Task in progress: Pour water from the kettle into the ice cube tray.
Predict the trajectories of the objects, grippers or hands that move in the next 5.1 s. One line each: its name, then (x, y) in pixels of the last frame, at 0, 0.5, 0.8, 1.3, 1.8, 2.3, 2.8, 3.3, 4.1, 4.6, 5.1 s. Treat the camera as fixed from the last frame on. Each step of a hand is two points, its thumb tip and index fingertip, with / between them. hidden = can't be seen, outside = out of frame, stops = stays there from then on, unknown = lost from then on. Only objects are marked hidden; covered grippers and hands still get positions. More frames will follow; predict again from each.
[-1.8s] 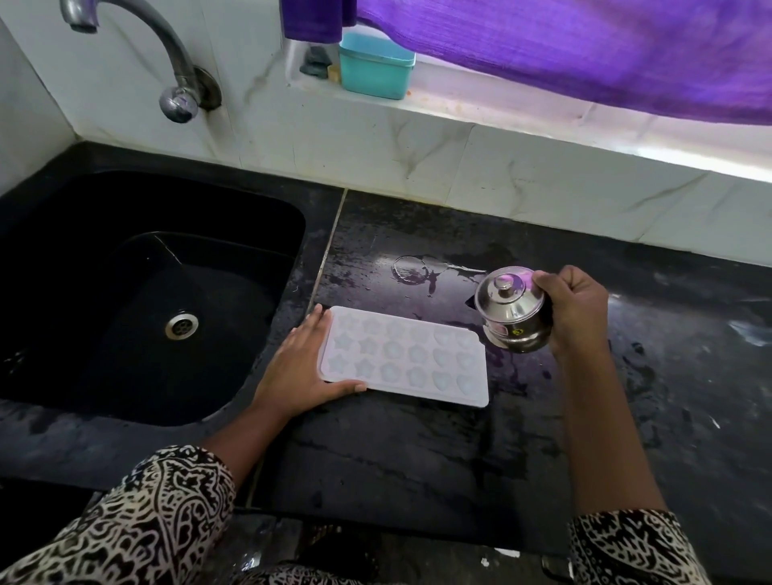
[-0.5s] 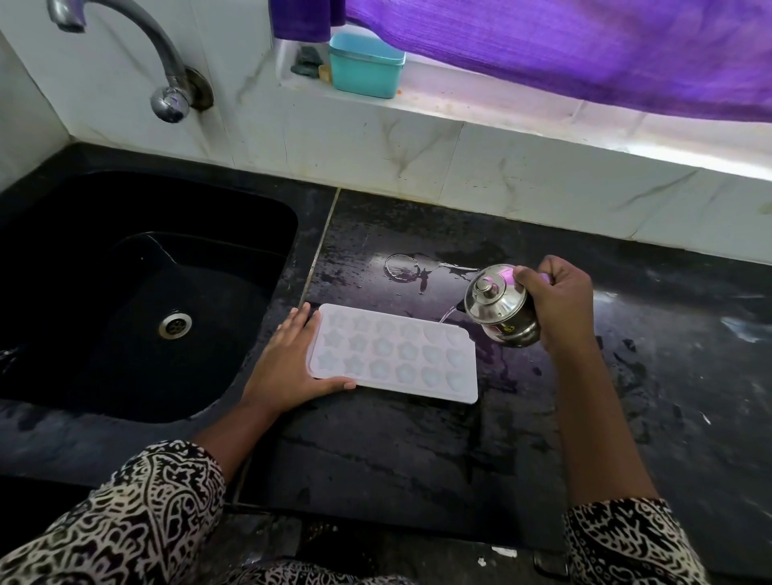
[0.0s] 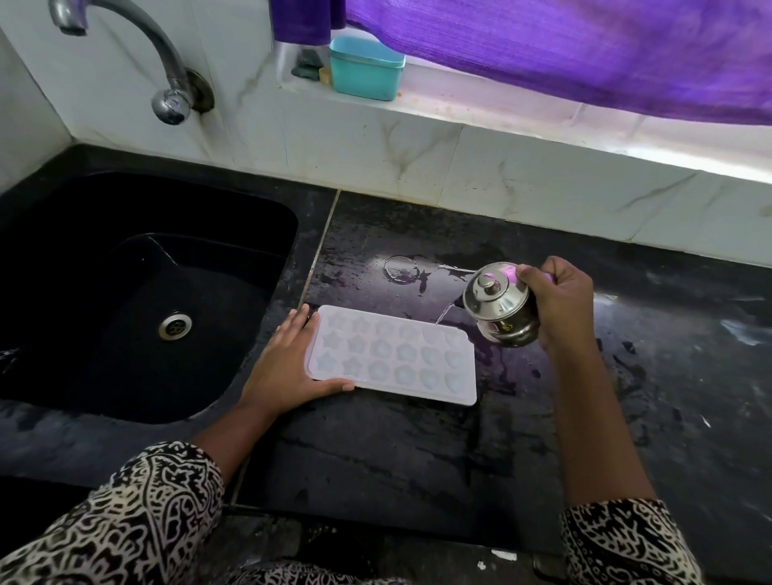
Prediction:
small steel kettle with lid: (503, 304) (524, 309) (527, 320) (525, 323) (522, 322) (520, 320) (519, 321) (515, 310) (407, 296) (380, 292) (379, 292)
right hand: (521, 268)/(544, 283) (554, 279)/(570, 292) (554, 292)/(570, 305) (543, 291)/(562, 305) (540, 289)/(560, 304) (540, 288)/(559, 300) (538, 289)/(557, 302) (541, 278)/(562, 295) (424, 261)/(447, 274) (391, 255)/(410, 267) (390, 253)/(409, 265)

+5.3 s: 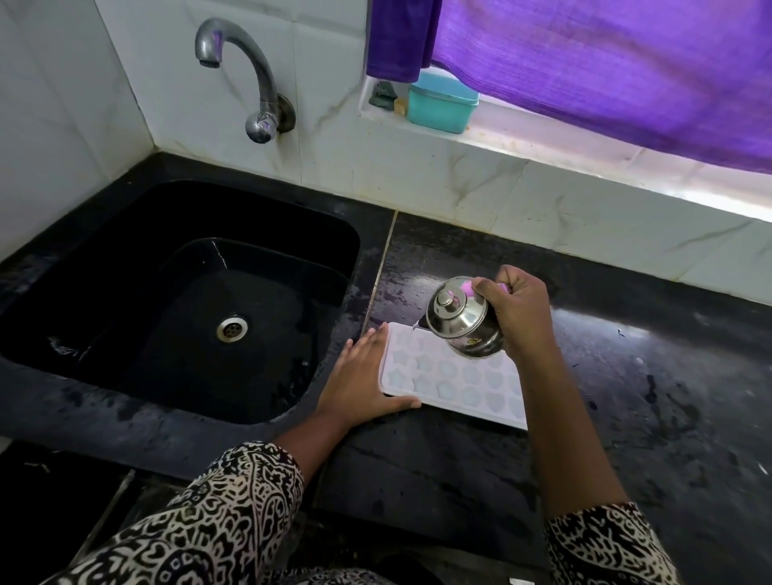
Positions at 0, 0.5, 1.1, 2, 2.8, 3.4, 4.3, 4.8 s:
small steel kettle with lid: (466, 316) (468, 313) (478, 311) (497, 323) (501, 319) (505, 318) (528, 333) (529, 335)
right hand: (478, 281)/(500, 294) (482, 277)/(505, 292) (501, 278)/(521, 294) (511, 288)/(535, 305) (516, 282)/(538, 300) (518, 281)/(545, 297) (546, 297)/(573, 317) (543, 299)/(569, 315)

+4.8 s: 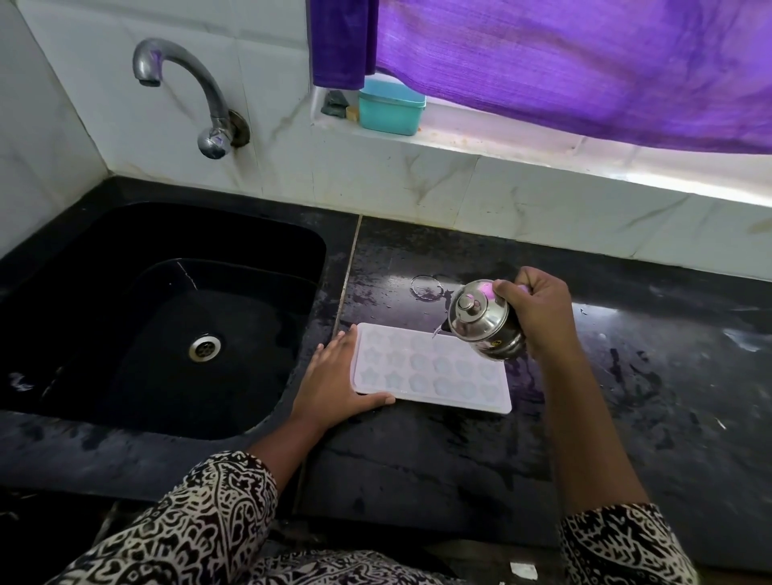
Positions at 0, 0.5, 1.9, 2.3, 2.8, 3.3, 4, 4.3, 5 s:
small steel kettle with lid: (487, 318) (487, 317) (505, 317) (517, 330) (519, 334) (521, 332) (522, 330) (521, 329) (534, 329)
right hand: (497, 284)/(521, 296) (497, 282)/(523, 294) (525, 282)/(549, 297) (532, 295)/(559, 311) (530, 299)/(559, 314) (533, 297)/(561, 312) (534, 294)/(558, 310) (534, 291)/(558, 307) (557, 297)/(583, 316)

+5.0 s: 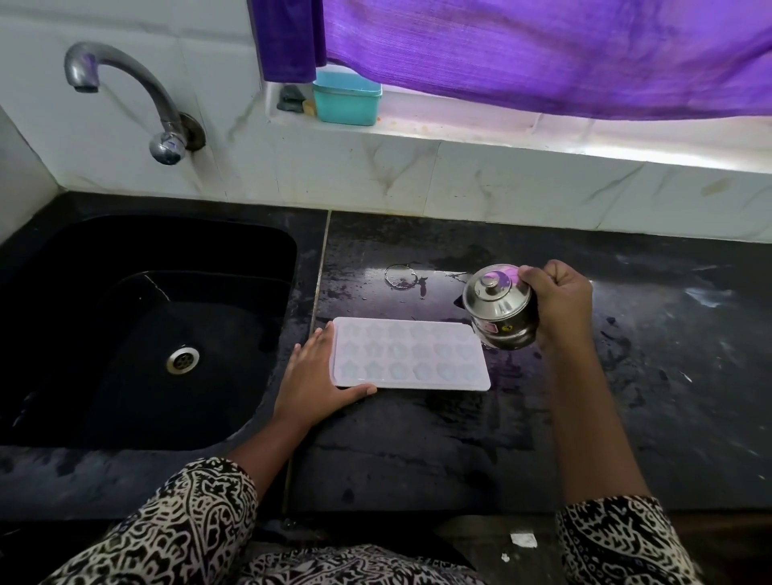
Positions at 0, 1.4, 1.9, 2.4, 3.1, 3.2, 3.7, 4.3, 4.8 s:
small steel kettle with lid: (502, 305) (517, 313) (516, 309) (518, 304) (524, 319) (523, 322) (523, 320) (526, 323) (531, 319)
right hand: (521, 272)/(546, 287) (528, 279)/(552, 294) (527, 274)/(551, 289) (531, 268)/(555, 283) (545, 287)/(566, 300) (542, 293)/(563, 306) (534, 292)/(555, 304) (531, 292)/(556, 305) (538, 288)/(563, 302)

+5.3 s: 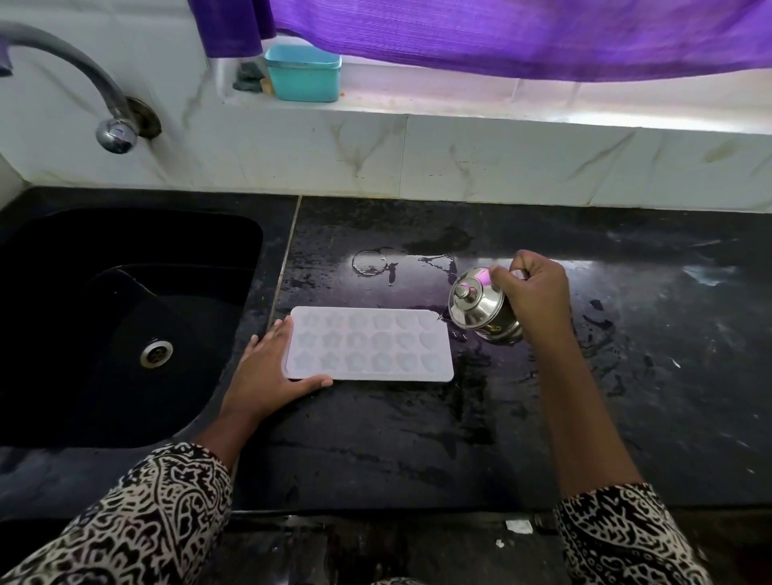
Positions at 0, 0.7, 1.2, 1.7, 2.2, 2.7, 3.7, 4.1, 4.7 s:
small steel kettle with lid: (485, 305) (483, 307) (483, 300) (399, 296) (344, 310) (338, 318) (339, 312) (339, 311) (371, 315)
right hand: (494, 270)/(513, 283) (493, 271)/(515, 284) (505, 266)/(519, 278) (413, 258)/(432, 269) (352, 272)/(372, 281) (339, 282)/(359, 295) (344, 275)/(361, 287) (343, 272)/(360, 288) (387, 278)/(400, 291)

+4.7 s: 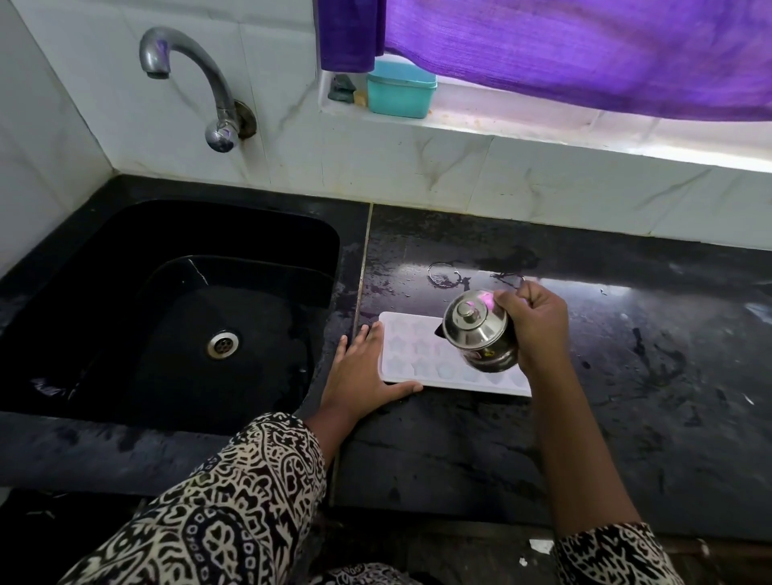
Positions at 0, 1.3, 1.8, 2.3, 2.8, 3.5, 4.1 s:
small steel kettle with lid: (481, 329) (484, 330) (482, 329) (482, 329) (481, 329) (490, 327) (512, 335)
right hand: (497, 295)/(518, 310) (491, 293)/(511, 309) (490, 290)/(509, 309) (489, 291)/(508, 308) (487, 290)/(507, 310) (508, 292)/(528, 309) (524, 302)/(547, 320)

